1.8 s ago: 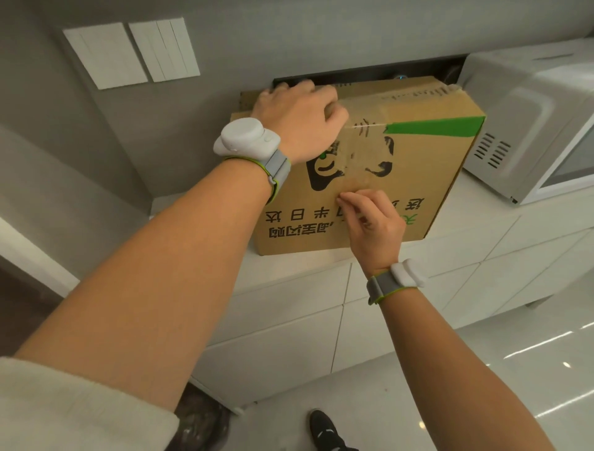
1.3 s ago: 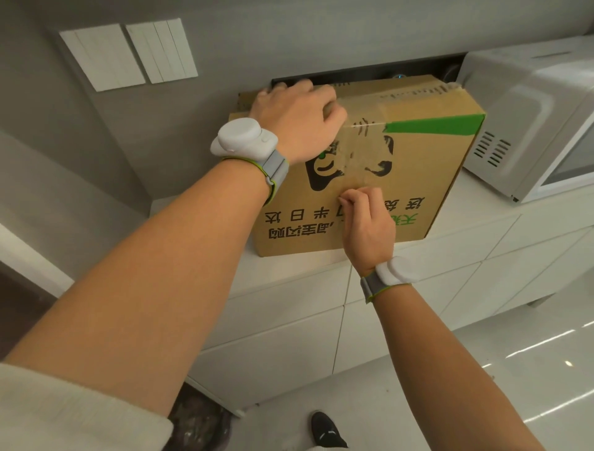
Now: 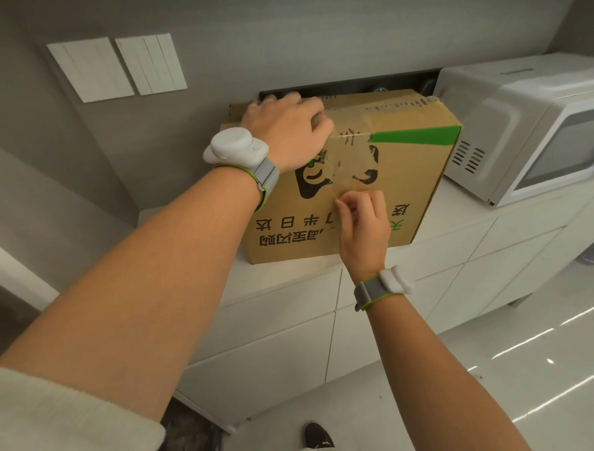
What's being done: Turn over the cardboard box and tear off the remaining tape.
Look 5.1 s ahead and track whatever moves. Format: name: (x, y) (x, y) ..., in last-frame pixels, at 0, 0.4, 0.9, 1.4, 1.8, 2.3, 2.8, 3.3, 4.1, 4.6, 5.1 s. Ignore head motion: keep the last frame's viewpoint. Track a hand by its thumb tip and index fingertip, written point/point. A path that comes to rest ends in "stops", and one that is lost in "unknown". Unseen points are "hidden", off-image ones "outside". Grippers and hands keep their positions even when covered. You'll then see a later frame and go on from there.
strip of clear packing tape: (348, 163) (350, 165) (362, 150) (362, 128) (355, 106) (365, 91) (354, 82) (396, 60) (384, 69) (336, 75) (220, 101)
left hand: (322, 112)/(317, 109) (322, 111)/(316, 110) (322, 110)/(315, 108) (321, 112)/(315, 104) (318, 109)/(307, 69) (315, 111)/(305, 90) (317, 106)/(317, 67) (317, 108)/(320, 74) (322, 112)/(326, 79) (311, 102)/(314, 85) (206, 103)/(227, 92)
right hand: (341, 200)/(343, 204) (370, 189)/(369, 189) (400, 146)/(400, 150) (389, 107)/(390, 91) (339, 110)/(355, 88) (365, 65)/(365, 82) (372, 49)/(361, 72) (423, 41)/(411, 48) (402, 66)/(367, 56) (347, 54)/(332, 56) (236, 95)/(218, 94)

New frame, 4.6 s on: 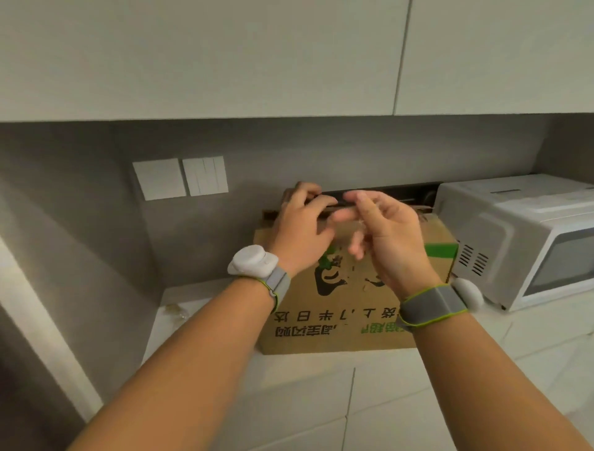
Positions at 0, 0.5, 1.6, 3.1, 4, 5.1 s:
strip of clear packing tape: (351, 205) (258, 219) (189, 336) hidden hidden hidden
long strip of clear packing tape: (349, 210) (349, 210) (349, 210) (349, 210) (367, 208) (357, 206)
left hand: (330, 219)/(332, 205) (247, 220)/(264, 212) (163, 341)/(175, 333) (275, 234)/(272, 219) (274, 250)/(273, 230) (270, 244)/(270, 227)
right hand: (359, 195)/(348, 192) (272, 217)/(258, 215) (213, 316)/(192, 309) (272, 220)/(273, 203) (270, 216)/(272, 219) (264, 221)/(267, 219)

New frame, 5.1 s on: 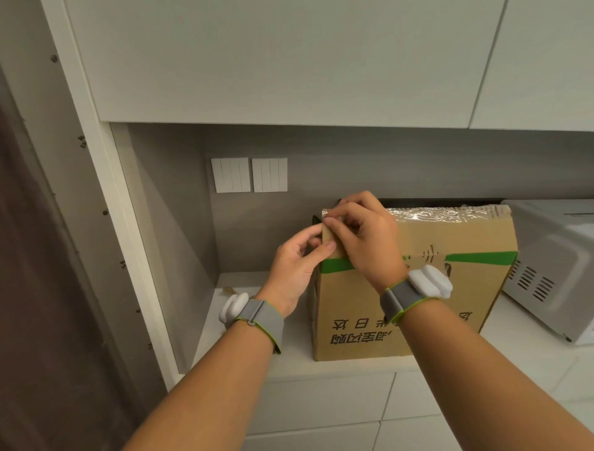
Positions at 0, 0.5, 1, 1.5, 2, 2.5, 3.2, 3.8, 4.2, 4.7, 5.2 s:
brown cardboard box with green stripe: (410, 281) (407, 279) (403, 281) (401, 283) (399, 283) (396, 283) (397, 282) (398, 284) (400, 283) (397, 284) (405, 287)
long strip of clear packing tape: (418, 214) (436, 212) (459, 212) (455, 212) (469, 215) (491, 224) (478, 211) (486, 204) (518, 214) (569, 214) (439, 194)
left hand: (333, 240)/(335, 224) (333, 241)/(334, 223) (378, 214)/(369, 207) (403, 214)/(390, 212) (401, 214)/(387, 216) (401, 215)/(386, 217) (402, 216)/(387, 217) (403, 217)/(387, 217) (404, 219)/(388, 218) (401, 220)/(386, 221) (402, 221)/(389, 209)
right hand: (330, 218)/(332, 217) (379, 201)/(373, 205) (437, 224)/(435, 222) (448, 219)/(446, 228) (521, 223)/(515, 225) (486, 219)/(494, 228) (485, 209)/(476, 193) (484, 197)/(478, 201) (539, 218)/(545, 212) (587, 202)/(556, 210) (458, 192)/(437, 194)

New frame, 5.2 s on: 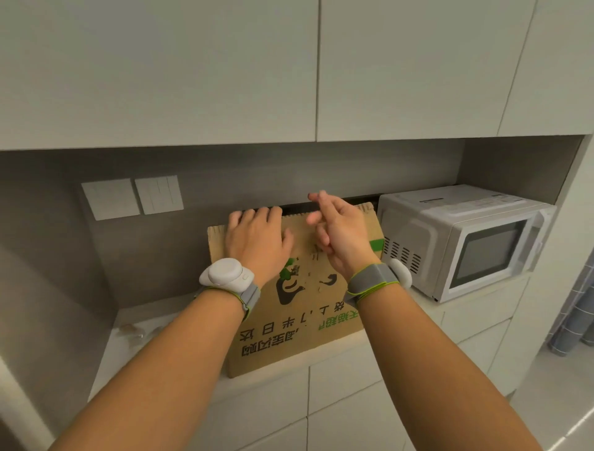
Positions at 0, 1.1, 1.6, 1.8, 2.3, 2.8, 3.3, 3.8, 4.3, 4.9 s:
brown cardboard box with green stripe: (299, 286) (304, 282) (304, 282) (304, 282) (304, 282) (304, 282) (300, 290) (243, 317) (265, 297) (266, 296)
long strip of clear packing tape: (322, 197) (192, 231) (138, 278) (150, 317) (151, 345) hidden hidden hidden hidden hidden
left hand: (285, 226)/(275, 217) (180, 235)/(193, 229) (139, 288)/(143, 273) (137, 316)/(146, 301) (135, 325)/(143, 319) (190, 257)/(201, 264) (225, 259)/(226, 270) (244, 245)/(250, 263) (268, 242)/(284, 261) (256, 238)/(262, 257)
right hand: (324, 195)/(310, 199) (189, 235)/(188, 230) (147, 294)/(133, 281) (157, 336)/(159, 313) (175, 340)/(169, 351) (172, 308)/(175, 318) (221, 284)/(251, 256) (278, 274)/(275, 251) (308, 255)/(297, 251) (292, 271)/(290, 265)

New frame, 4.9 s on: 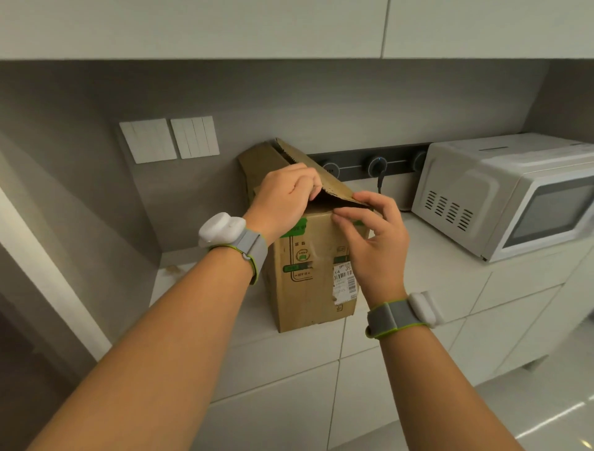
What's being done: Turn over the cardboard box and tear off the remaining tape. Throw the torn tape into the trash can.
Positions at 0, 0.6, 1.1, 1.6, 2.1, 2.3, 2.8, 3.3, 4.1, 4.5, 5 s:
brown cardboard box with green stripe: (309, 242) (307, 242) (307, 241) (308, 240) (316, 229) stops
short piece of clear packing tape: (322, 234) (320, 236) (321, 248) (332, 245) (243, 267) (232, 249) (216, 263) (201, 282) hidden hidden hidden
clump of crumpled tape scraps: (175, 271) (175, 271) (175, 271) (175, 271) (175, 271) (175, 271) (175, 271) (175, 271) (175, 271) (187, 270) (183, 267)
left hand: (302, 179)/(308, 200) (302, 181)/(308, 202) (302, 182)/(308, 203) (305, 181)/(316, 200) (252, 185)/(266, 190) (231, 206)/(245, 229) (217, 248)/(219, 253) (174, 253)/(184, 240) (181, 275)/(188, 272) (177, 262)/(173, 267) (170, 259)/(176, 268)
right hand: (340, 216)/(338, 209) (337, 224)/(334, 223) (341, 228)/(331, 224) (340, 237)/(324, 230) (261, 255)/(254, 247) (238, 249)/(232, 241) (214, 272)/(215, 261) (227, 278)/(227, 268) (178, 333)/(203, 274) (168, 321)/(181, 261) (176, 301)/(175, 272)

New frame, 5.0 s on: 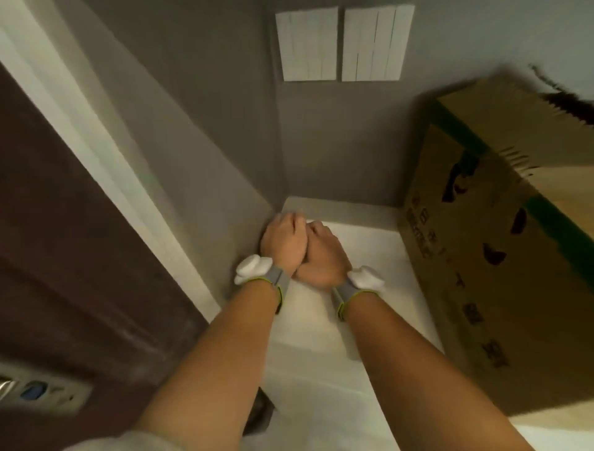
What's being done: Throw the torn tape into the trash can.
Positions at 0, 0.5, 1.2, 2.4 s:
clump of crumpled tape scraps: (305, 246) (282, 290) (273, 341) hidden
left hand: (293, 214)/(296, 224) (290, 208)/(309, 218) (300, 236)/(306, 224) (157, 363)/(176, 367)
right hand: (288, 265)/(294, 229) (277, 277)/(280, 248) (295, 260)/(291, 251) (136, 407)/(156, 369)

